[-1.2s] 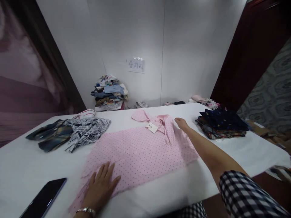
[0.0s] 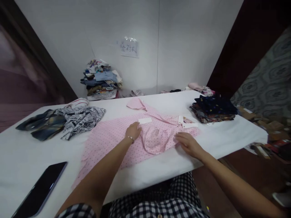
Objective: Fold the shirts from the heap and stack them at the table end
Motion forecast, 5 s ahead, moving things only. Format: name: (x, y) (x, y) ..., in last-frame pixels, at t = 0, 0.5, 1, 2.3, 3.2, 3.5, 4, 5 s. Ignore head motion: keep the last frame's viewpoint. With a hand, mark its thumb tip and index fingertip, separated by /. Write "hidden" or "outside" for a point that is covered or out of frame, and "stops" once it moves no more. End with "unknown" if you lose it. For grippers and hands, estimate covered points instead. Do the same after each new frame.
pink polka-dot shirt: (139, 139) (141, 136) (142, 136) (141, 137) (141, 139) (138, 141) (142, 142) (133, 144)
left hand: (141, 128)/(140, 124) (131, 115)/(130, 116) (105, 157)/(102, 154) (113, 157)/(109, 148) (126, 137)/(123, 131) (126, 137)/(123, 132) (127, 137)/(123, 131) (127, 135)/(122, 132)
right hand: (180, 143)/(173, 139) (184, 134)/(178, 131) (184, 137)/(179, 133) (181, 140)/(177, 132) unknown

